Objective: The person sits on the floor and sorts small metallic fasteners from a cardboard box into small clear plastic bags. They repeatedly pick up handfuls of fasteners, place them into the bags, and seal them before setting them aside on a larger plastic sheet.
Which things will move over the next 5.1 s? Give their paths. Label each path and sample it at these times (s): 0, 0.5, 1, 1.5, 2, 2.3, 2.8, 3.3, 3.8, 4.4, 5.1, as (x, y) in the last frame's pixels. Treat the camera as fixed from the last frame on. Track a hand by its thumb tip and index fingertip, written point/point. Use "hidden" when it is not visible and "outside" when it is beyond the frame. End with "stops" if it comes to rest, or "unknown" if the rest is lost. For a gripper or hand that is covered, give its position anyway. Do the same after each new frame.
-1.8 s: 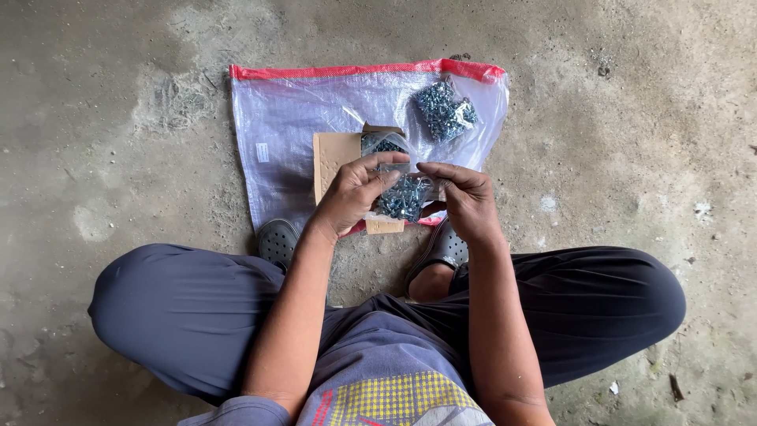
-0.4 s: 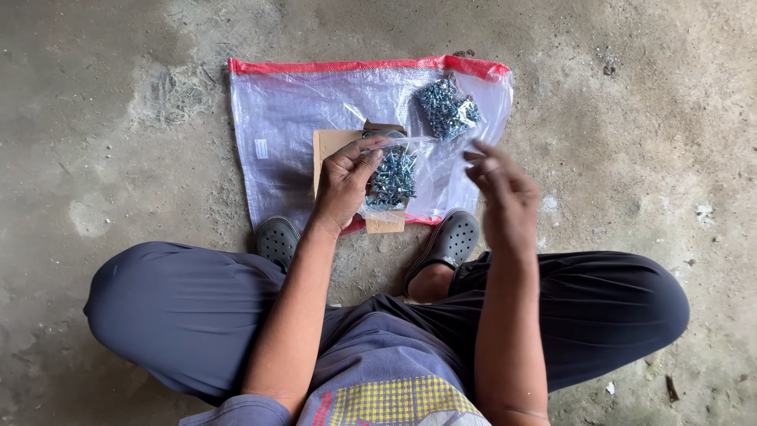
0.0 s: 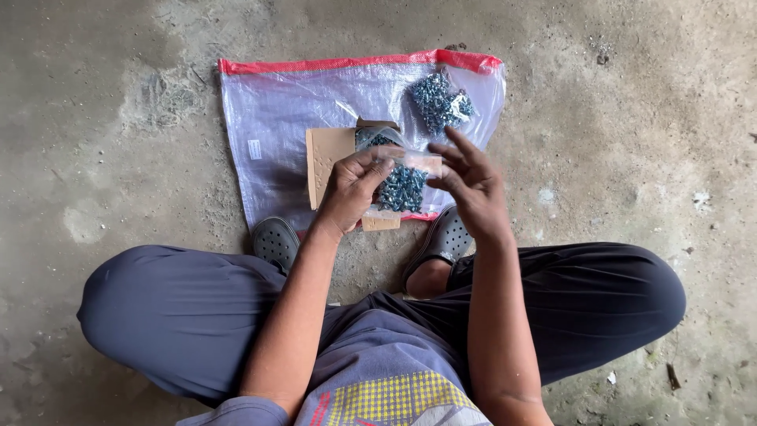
left hand: (393, 158)/(401, 149) (387, 172)/(401, 159) (407, 174)/(406, 156) (407, 179)/(405, 155) (409, 176)/(404, 152) (412, 180)/(403, 153) (400, 182)/(386, 178) (401, 181)/(386, 172) (405, 175)/(400, 165) (404, 178)/(400, 167) (392, 161)/(397, 166)
right hand: (439, 169)/(449, 128) (431, 174)/(423, 170) (432, 170)/(425, 178) (431, 171)/(424, 175) (425, 183)/(422, 153) (408, 181)/(408, 173) (395, 186)/(408, 178) (401, 181)/(412, 166) (406, 186)/(415, 184) (409, 179)/(416, 179) (415, 176)/(415, 178)

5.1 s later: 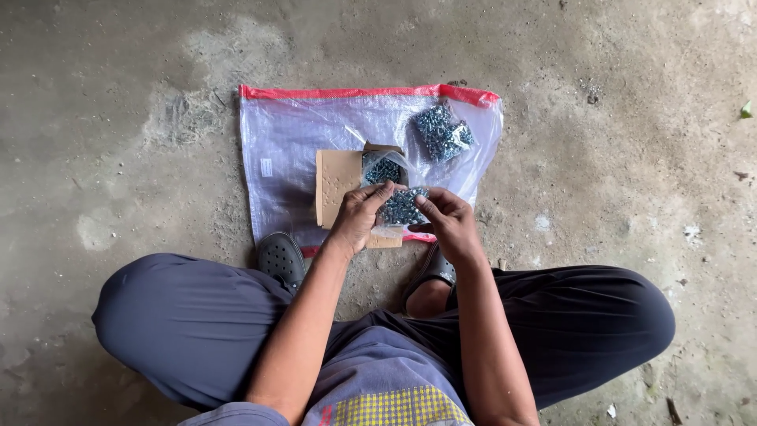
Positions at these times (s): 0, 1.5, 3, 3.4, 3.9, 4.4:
small clear bag filled with screws: (403, 206) (407, 199) (450, 189) (476, 136) (446, 134) (446, 134)
left hand: (396, 180)/(400, 185) (406, 197)/(398, 182) (362, 174)/(362, 177) (359, 173)/(359, 172) (350, 179)/(349, 176) (299, 212)/(296, 213)
right hand: (417, 195)/(417, 197) (421, 194)/(420, 189) (447, 182)/(450, 190) (481, 132)/(483, 139) (461, 146)/(468, 157) (402, 193)/(404, 194)

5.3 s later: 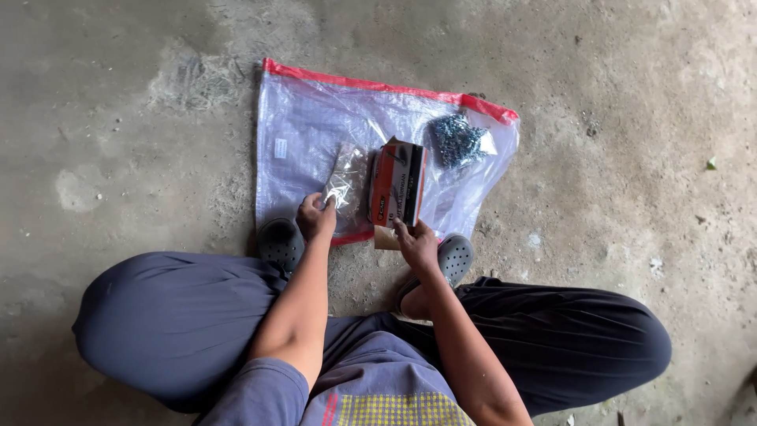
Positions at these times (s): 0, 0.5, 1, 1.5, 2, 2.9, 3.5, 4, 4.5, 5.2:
empty small clear plastic bag: (344, 178) (344, 179) (351, 175) (434, 213) (440, 213) (404, 208) (415, 210) (412, 208) (411, 206) (427, 235)
left hand: (332, 201)/(321, 197) (328, 202)/(328, 201) (340, 164)/(338, 165) (436, 205)/(434, 186) (434, 192)/(439, 191) (390, 167)/(386, 176) (415, 190)/(403, 192) (426, 204)/(412, 198) (420, 198)/(400, 186) (434, 241)/(439, 245)
right hand: (393, 220)/(397, 230) (395, 218)/(398, 228) (373, 231)/(384, 208) (432, 230)/(435, 234) (456, 216)/(457, 224) (416, 221)/(417, 220) (427, 209)/(426, 213) (426, 210)/(427, 213) (444, 204)/(446, 200) (444, 226)/(445, 231)

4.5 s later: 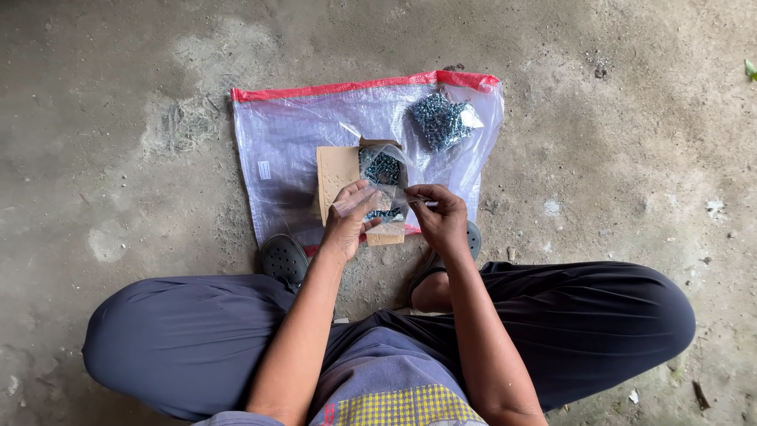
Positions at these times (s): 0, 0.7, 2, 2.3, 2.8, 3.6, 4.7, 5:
empty small clear plastic bag: (376, 204) (388, 232) (387, 214) (393, 214) (393, 214) (356, 220) (336, 227) (336, 230)
left hand: (381, 194)/(366, 184) (397, 236)/(408, 238) (393, 201)/(395, 208) (387, 200)/(394, 206) (398, 201)/(402, 207) (365, 196)/(373, 204) (331, 182)/(347, 190) (335, 188)/(349, 196)
right hand: (409, 195)/(410, 190) (402, 220)/(402, 225) (394, 220)/(390, 216) (385, 222)/(384, 210) (375, 249)/(377, 244) (397, 186)/(392, 183) (410, 189)/(396, 186) (416, 181)/(389, 173)

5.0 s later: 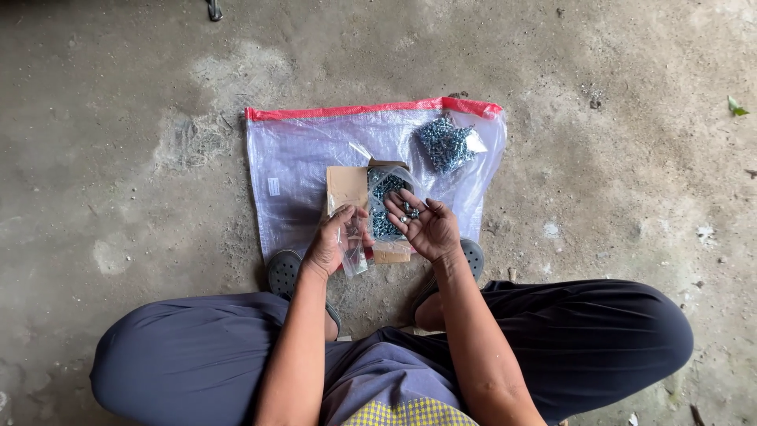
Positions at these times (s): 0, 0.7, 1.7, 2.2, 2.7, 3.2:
right hand: (429, 200)/(403, 192) (434, 205)/(404, 190) (422, 197)/(400, 189) (390, 208)/(390, 210) (387, 224)/(389, 227) (407, 207)/(401, 214)

